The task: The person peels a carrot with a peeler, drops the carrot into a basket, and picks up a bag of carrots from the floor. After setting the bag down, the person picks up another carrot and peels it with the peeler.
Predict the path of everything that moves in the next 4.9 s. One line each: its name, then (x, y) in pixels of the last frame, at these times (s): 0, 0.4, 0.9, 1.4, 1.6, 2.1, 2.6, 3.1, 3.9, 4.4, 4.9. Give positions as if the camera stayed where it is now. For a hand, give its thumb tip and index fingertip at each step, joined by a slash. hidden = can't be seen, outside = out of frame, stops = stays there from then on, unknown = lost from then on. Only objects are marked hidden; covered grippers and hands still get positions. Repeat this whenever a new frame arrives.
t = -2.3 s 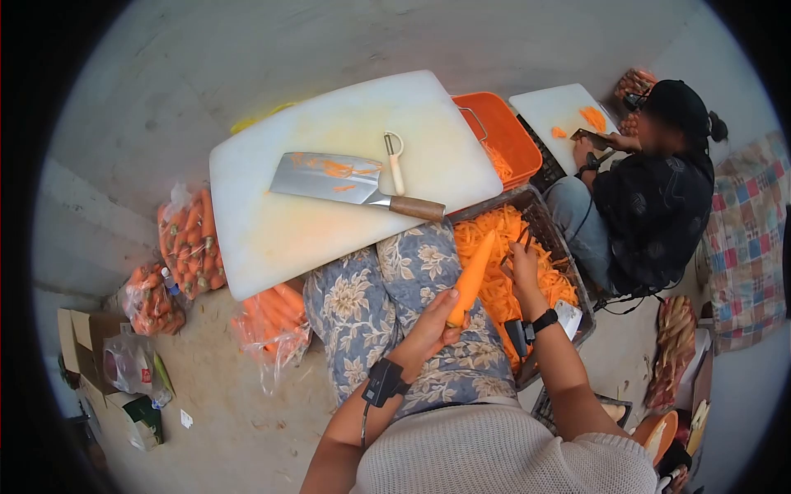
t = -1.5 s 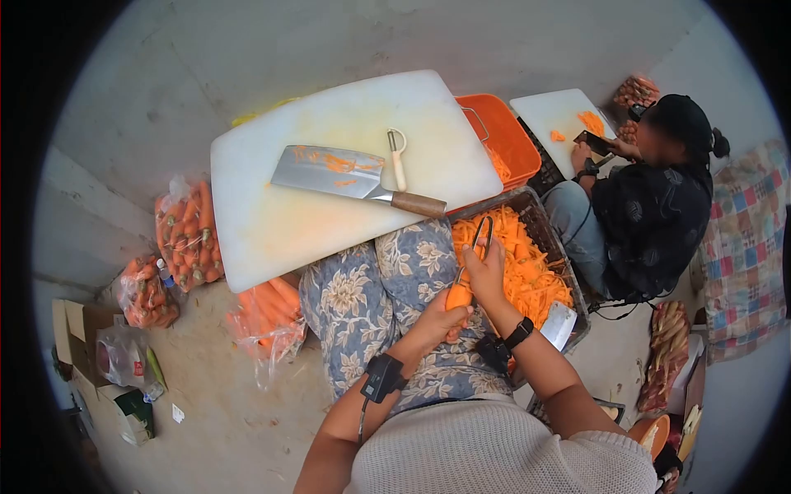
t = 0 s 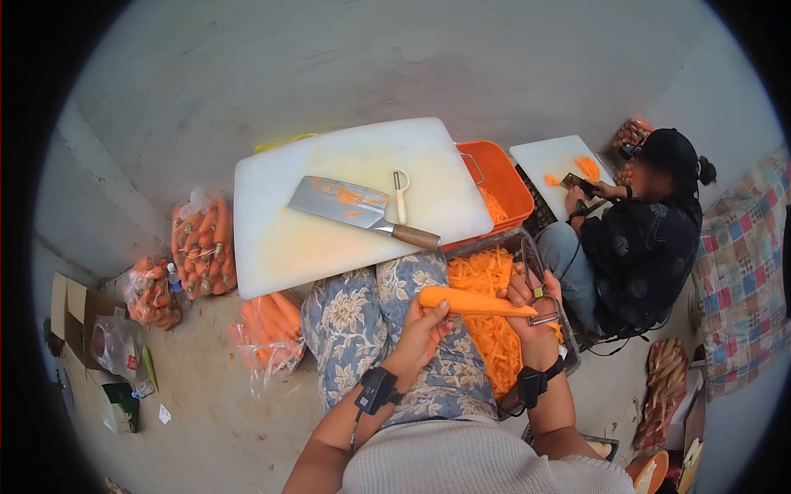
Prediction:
carrot: (473, 303) (453, 322) (450, 341) (451, 330) (451, 330) (446, 328) (447, 334) (450, 333) (447, 329) (442, 337) (448, 332)
metal peeler: (535, 284) (521, 295) (481, 281) (473, 268) (476, 266) (497, 279) (470, 270) (467, 273) (479, 291) (463, 272) (462, 270)
left hand: (444, 301)/(441, 296) (441, 296)/(463, 299) (467, 335)/(461, 308) (463, 331)/(459, 306) (464, 331)/(459, 307) (459, 328)/(457, 311) stops
right hand: (547, 272)/(525, 269) (525, 282)/(506, 279) (472, 278)/(477, 278) (462, 264)/(471, 271) (466, 263)/(475, 271) (488, 275)/(489, 279) (460, 268)/(466, 273) (457, 269)/(460, 281) (475, 279)/(470, 287) (454, 271)/(462, 278) (455, 266)/(456, 277)

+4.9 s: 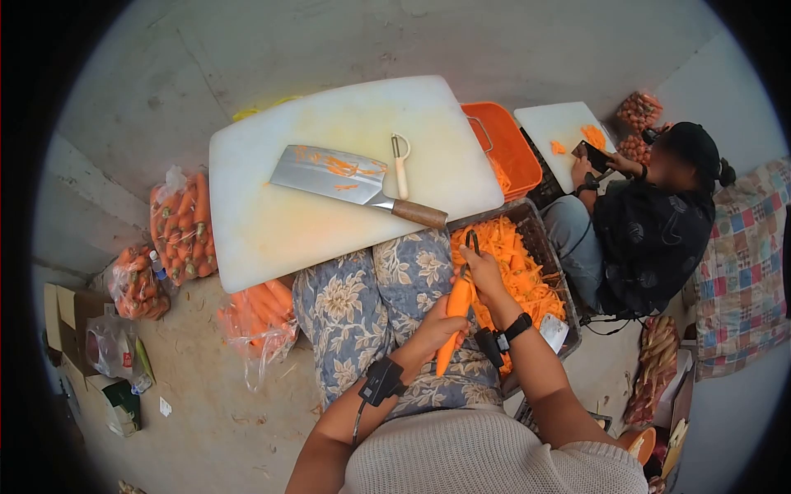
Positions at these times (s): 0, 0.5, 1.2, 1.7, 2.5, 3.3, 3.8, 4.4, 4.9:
metal peeler: (470, 249) (463, 268) (509, 253) (478, 261) (494, 262) (481, 249) (470, 250) (464, 269) (483, 252)
right hand: (462, 246)/(462, 257) (457, 255)/(456, 267) (506, 246)/(506, 250) (468, 260)/(476, 265) (489, 252)/(482, 264) (469, 249)/(475, 259) (461, 244)/(462, 258) (454, 256)/(454, 267) (474, 246)/(473, 261)

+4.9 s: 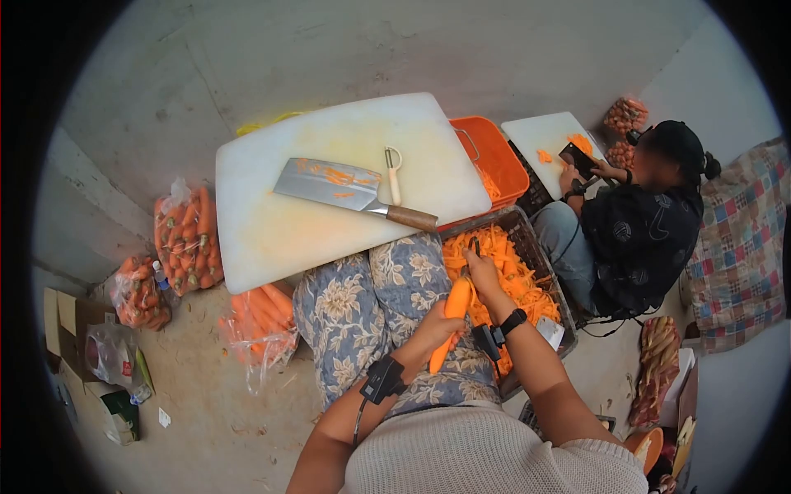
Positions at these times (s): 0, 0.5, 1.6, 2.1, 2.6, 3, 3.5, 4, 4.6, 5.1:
metal peeler: (473, 254) (471, 271) (469, 249) (455, 259) (483, 249) (475, 261) (484, 257) (478, 245) (467, 258) (489, 247)
right hand: (464, 249)/(465, 264) (476, 258)/(465, 267) (457, 248)/(465, 258) (451, 251)/(446, 265) (480, 240)/(481, 254) (471, 252)/(469, 267) (477, 254)/(480, 260) (468, 244)/(475, 257) (462, 253)/(461, 268) (480, 243)/(482, 255)

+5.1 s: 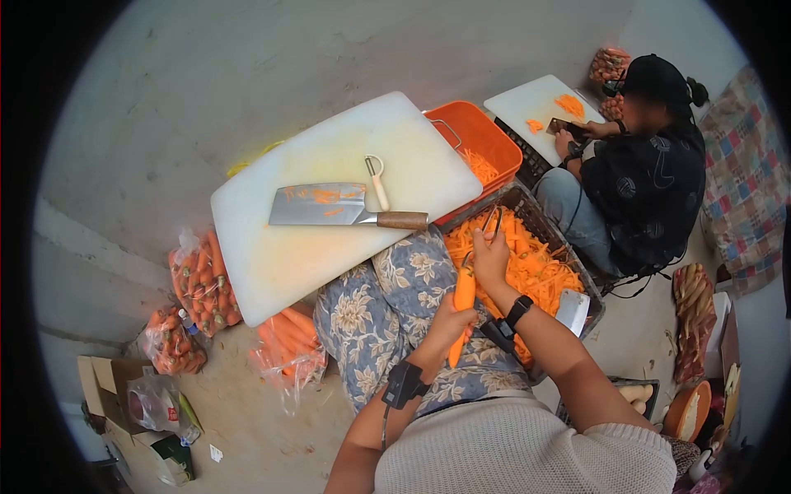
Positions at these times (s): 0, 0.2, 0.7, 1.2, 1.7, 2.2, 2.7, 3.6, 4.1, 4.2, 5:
metal peeler: (487, 231) (490, 238) (490, 240) (472, 237) (471, 239) (480, 263) (482, 246) (466, 250) (476, 236) (473, 239) (465, 265)
right hand: (476, 229)/(482, 241) (483, 232)/(485, 248) (486, 237)/(487, 247) (461, 237)/(473, 248) (466, 233)/(464, 246) (476, 249)/(471, 261) (474, 245)/(479, 251) (458, 246)/(464, 260) (466, 230)/(475, 246) (465, 231)/(474, 247) (453, 255)/(459, 267)

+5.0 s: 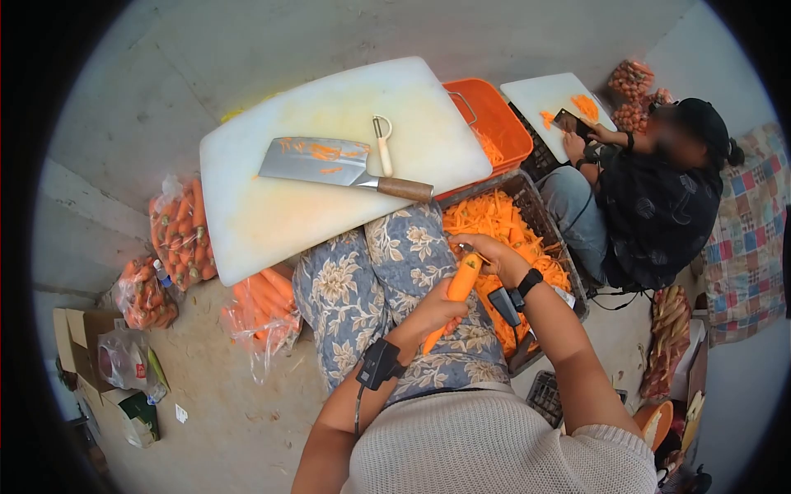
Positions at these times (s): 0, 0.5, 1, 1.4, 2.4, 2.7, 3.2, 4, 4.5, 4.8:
carrot: (454, 299) (456, 302) (479, 312) (458, 295) (452, 298) (457, 299) (464, 302) (460, 299) (454, 296) (460, 303)
metal peeler: (463, 247) (471, 251) (471, 261) (520, 228) (470, 224) (469, 234) (480, 244) (482, 254) (474, 247) (513, 262)
left hand: (467, 310)/(466, 286) (467, 315)/(468, 291) (481, 328)/(488, 302) (473, 296)/(470, 274) (467, 302)/(467, 274) (470, 309)/(472, 280) (472, 316)/(475, 282) (476, 310)/(473, 279) (470, 299)/(467, 276) (477, 307)/(475, 287)
right hand: (452, 235)/(457, 248) (458, 238)/(459, 249) (463, 247)/(467, 261) (510, 223)/(508, 230) (463, 216)/(469, 232) (465, 225)/(469, 241) (475, 231)/(477, 247) (493, 265)/(494, 255) (476, 271)/(490, 260) (500, 260)/(502, 268)

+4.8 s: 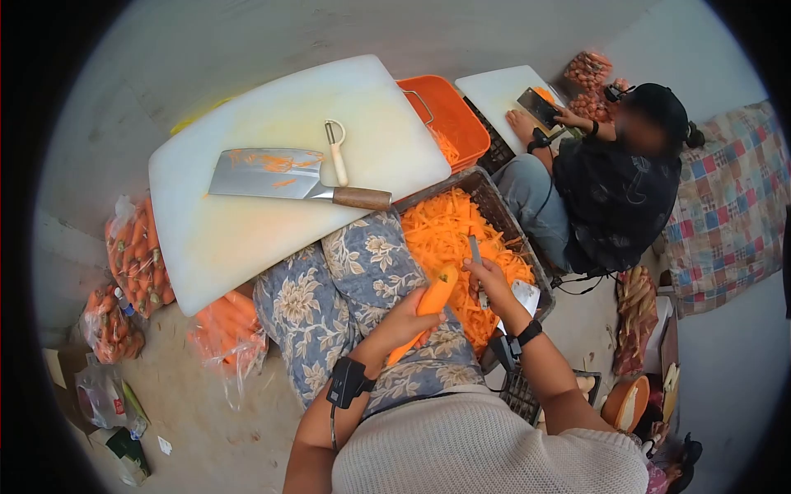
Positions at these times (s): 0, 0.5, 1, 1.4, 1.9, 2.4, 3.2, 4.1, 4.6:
carrot: (428, 312) (430, 311) (479, 255) (487, 230) (484, 219) hidden hidden (472, 221) (470, 217)
metal peeler: (477, 264) (462, 263) (514, 263) (502, 257) hidden hidden hidden hidden hidden
left hand: (446, 316)/(441, 294) (447, 322)/(443, 301) (429, 303)/(439, 292) (283, 311)/(289, 299) (228, 375)/(223, 364) (227, 342)/(226, 337) (217, 352)/(219, 355) (230, 320)/(227, 320) (237, 342)/(236, 340)
right hand: (464, 263)/(466, 270) (449, 278)/(449, 279) (516, 245)/(512, 252) (507, 233)/(501, 240) (495, 231)/(487, 235) (496, 253)/(495, 259) (494, 265)/(493, 270) (482, 253)/(484, 257) (476, 247)/(475, 256)

